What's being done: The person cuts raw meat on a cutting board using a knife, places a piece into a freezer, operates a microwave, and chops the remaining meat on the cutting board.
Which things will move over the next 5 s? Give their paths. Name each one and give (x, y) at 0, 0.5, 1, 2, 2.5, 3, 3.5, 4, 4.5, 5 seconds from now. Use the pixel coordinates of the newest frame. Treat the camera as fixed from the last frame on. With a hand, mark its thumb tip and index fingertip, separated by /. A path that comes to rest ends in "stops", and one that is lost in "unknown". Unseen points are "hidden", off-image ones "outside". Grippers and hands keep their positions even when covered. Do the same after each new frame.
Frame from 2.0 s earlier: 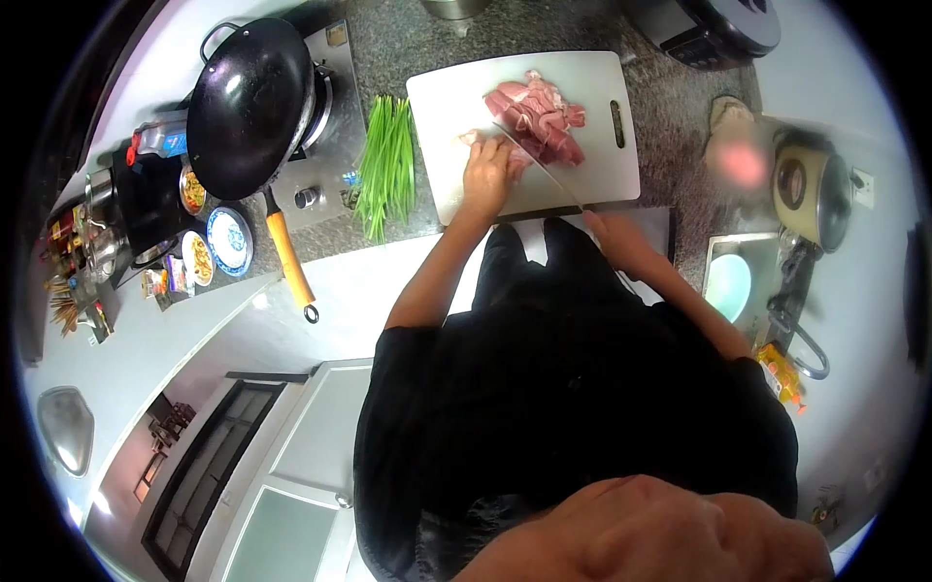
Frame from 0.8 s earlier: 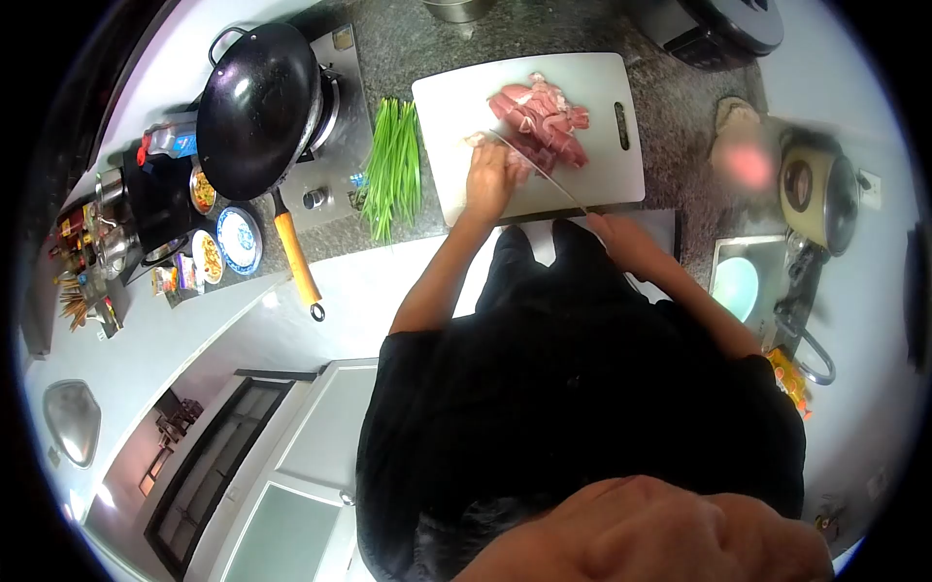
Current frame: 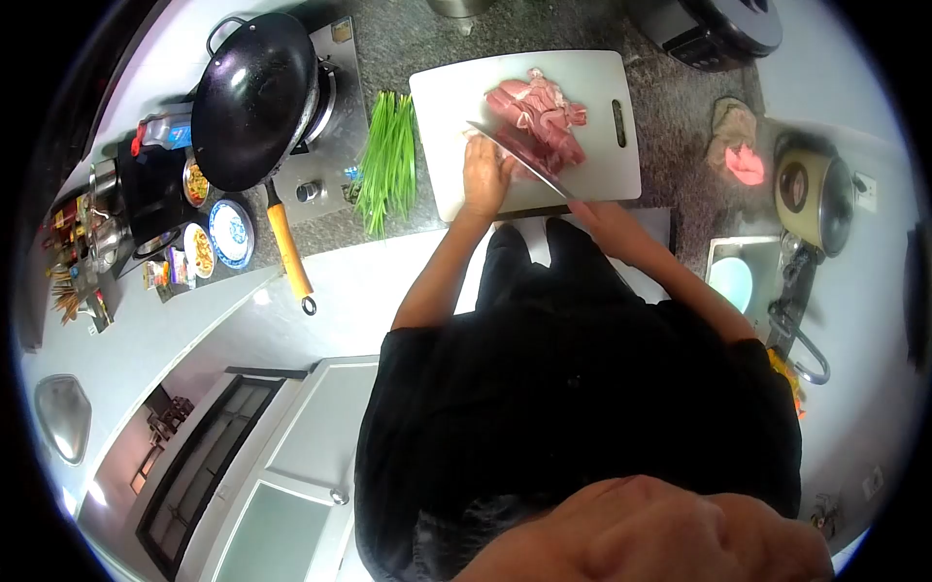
cleaver with wooden handle: (533, 167) (523, 154) (518, 136) (490, 138) (522, 134) (539, 177) (481, 127) (472, 115) (542, 171) (493, 134)
right hand: (575, 201)/(579, 210) (560, 184)/(574, 197) (556, 172)/(561, 193) (525, 174)/(535, 181) (561, 167)/(566, 180) (576, 209)/(587, 221) (520, 164)/(530, 176) (516, 149)/(526, 165) (580, 200)/(590, 215) (541, 181)/(537, 173)

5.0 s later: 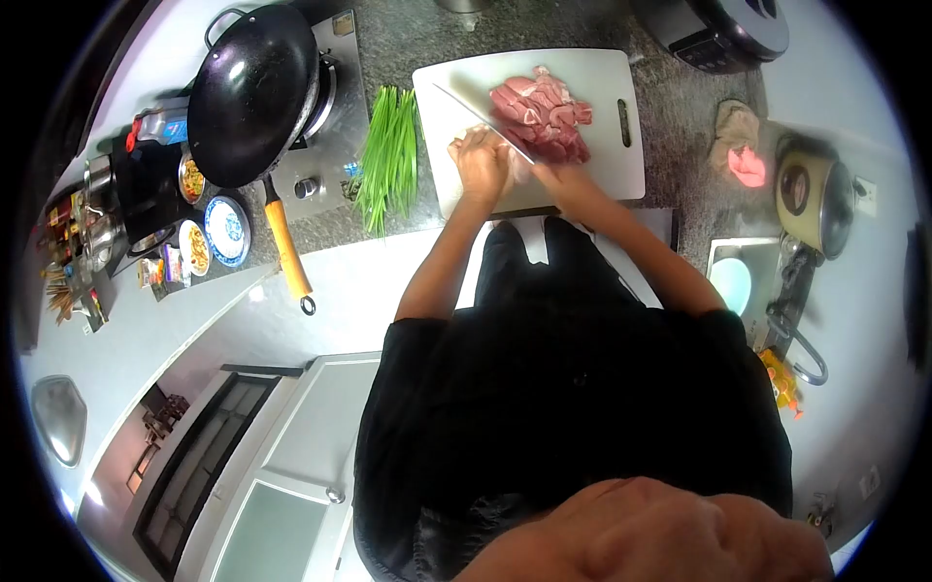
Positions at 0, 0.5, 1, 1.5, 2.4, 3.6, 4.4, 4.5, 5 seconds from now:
cleaver with wooden handle: (498, 131) (476, 115) (475, 116) (546, 136) (560, 162) (526, 159) (485, 131) (493, 130) (553, 185)
left hand: (502, 147)/(498, 142) (497, 144)/(494, 139) (503, 151)/(500, 144) (497, 158)/(483, 148) (516, 158)/(522, 146) (508, 154)/(507, 150) (513, 167)/(512, 156) stops
right hand: (546, 180)/(542, 172) (513, 145)/(525, 166) (516, 158)/(531, 169) (579, 164)/(582, 191) (593, 194)/(597, 217) (560, 199)/(571, 206) (516, 161)/(528, 169) (528, 159)/(541, 170) (592, 228)/(600, 233)

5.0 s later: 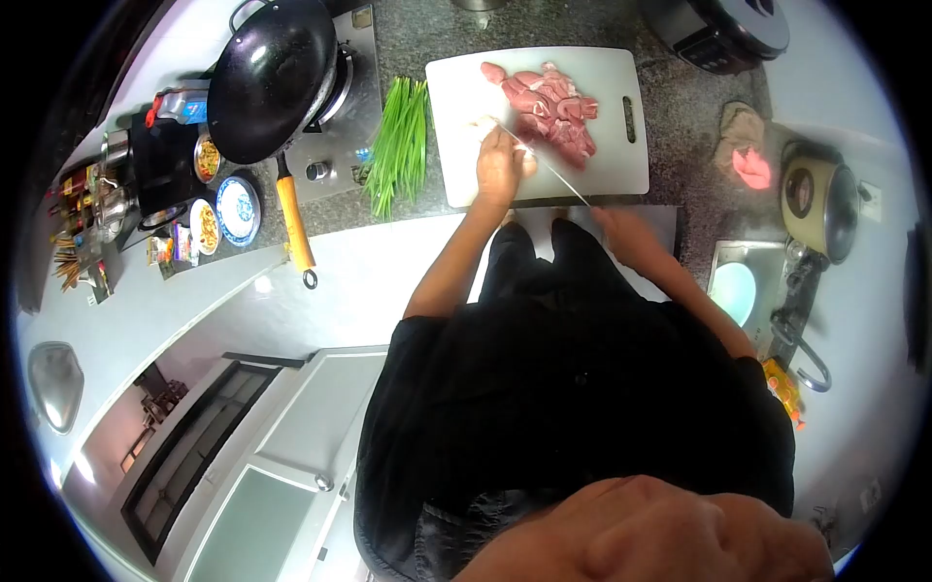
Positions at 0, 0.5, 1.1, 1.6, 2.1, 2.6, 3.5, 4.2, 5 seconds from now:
cleaver with wooden handle: (556, 175) (506, 114) (561, 179) (488, 116) (555, 176) (535, 151) (552, 144) (554, 142) (564, 150)
pale fatty piece of meat: (523, 157) (523, 157) (522, 158) (517, 160) (520, 159) (517, 155) (490, 162) (694, 277) (526, 168)
left hand: (518, 153)/(514, 141) (522, 159)/(515, 145) (524, 162)/(518, 147) (521, 161)/(518, 146) (519, 161)/(514, 152) (513, 163)/(513, 146) (487, 160)/(475, 158) (636, 336)/(658, 296) (508, 174)/(524, 162)
right hand: (594, 216)/(602, 224) (539, 141)/(549, 161) (597, 218)/(605, 234) (523, 155)/(531, 161) (592, 219)/(603, 228) (564, 186)/(568, 191) (585, 164)/(589, 196) stops

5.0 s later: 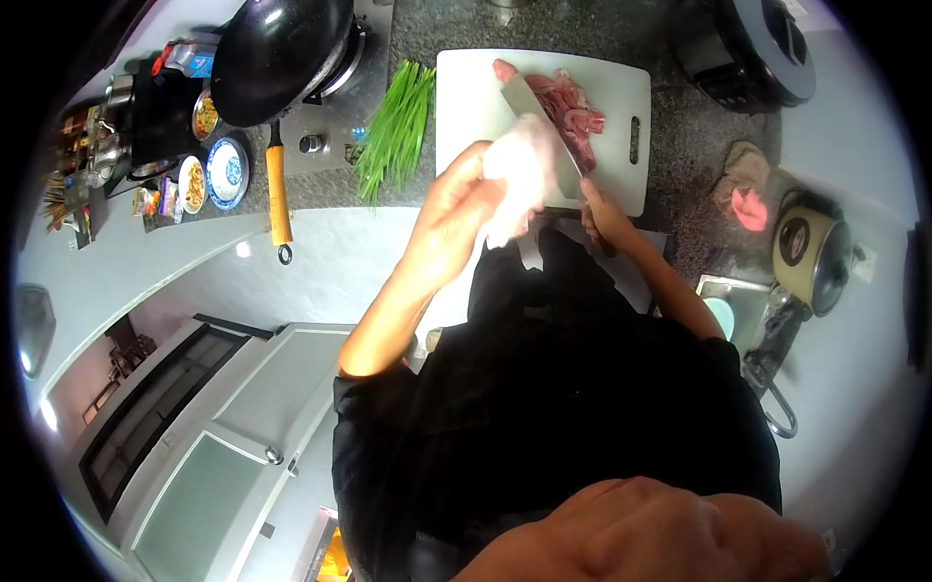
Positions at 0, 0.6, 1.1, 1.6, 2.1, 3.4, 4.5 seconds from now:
cleaver with wooden handle: (564, 160) (635, 140) (633, 168) (637, 177) (636, 178) (639, 160) (638, 179)
pale fatty piece of meat: (520, 175) (473, 159) (485, 136) (485, 136) (485, 136) (485, 136) (539, 137)
single slice of lean meat: hidden (541, 130) (545, 122) (611, 125) (679, 168) (621, 138) hidden
left hand: (500, 178)/(520, 167) (468, 146)/(475, 139) (552, 146)/(564, 125) (624, 150)/(623, 125) (707, 220)/(695, 193) (612, 156)/(636, 131) (522, 138)/(537, 123)
right hand: (585, 178)/(581, 209) (644, 187)/(645, 202) (642, 222)/(644, 234) (637, 225)/(637, 234) stops

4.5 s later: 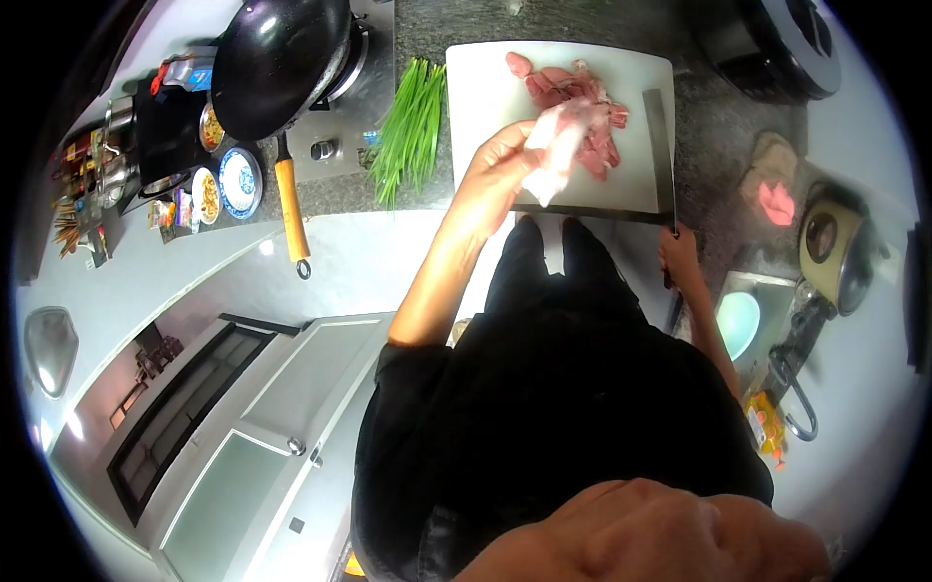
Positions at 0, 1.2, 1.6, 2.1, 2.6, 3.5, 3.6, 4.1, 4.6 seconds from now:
cleaver with wooden handle: (663, 172) (637, 129) stops
pale fatty piece of meat: (559, 145) (649, 228) (662, 390) (619, 513) (598, 551) outside outside outside outside
left hand: (541, 149)/(556, 130) (641, 249)/(654, 227) (673, 398)/(667, 393) (619, 511)/(626, 505) (601, 552)/(600, 544) outside outside outside outside
right hand: (660, 228)/(659, 234) (675, 225)/(689, 210) (652, 395)/(681, 385) (611, 519)/(626, 519) (589, 558)/(602, 557) outside outside outside outside

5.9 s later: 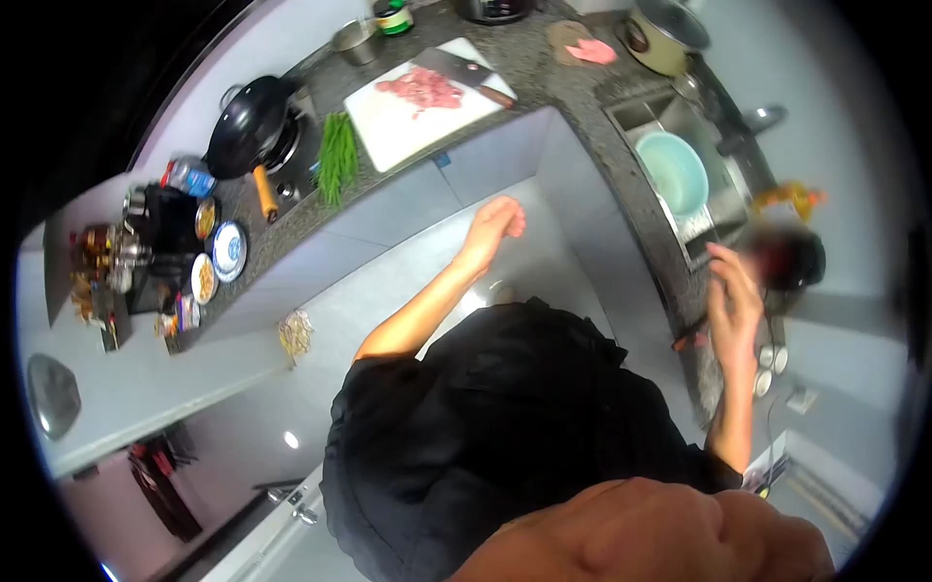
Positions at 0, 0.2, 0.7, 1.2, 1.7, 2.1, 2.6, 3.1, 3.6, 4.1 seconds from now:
cleaver with wooden handle: (465, 74) (465, 74) (465, 74) (455, 64) (453, 65) (448, 67) (442, 49) (440, 68) (444, 71) (447, 65)
left hand: (512, 202)/(519, 217) (415, 184)/(425, 194) (383, 138)/(393, 141) (376, 86)/(363, 92) (409, 95)/(409, 90) (422, 63)/(415, 58) (445, 92)/(439, 82) stops
right hand: (717, 284)/(714, 270) (620, 188)/(610, 173) (500, 89)/(500, 80) (484, 82)/(485, 78) (475, 77)/(484, 81) (471, 78)/(477, 89) (464, 62)/(469, 70) (460, 75)/(469, 79) (464, 76)/(473, 82) (468, 73)/(476, 79)

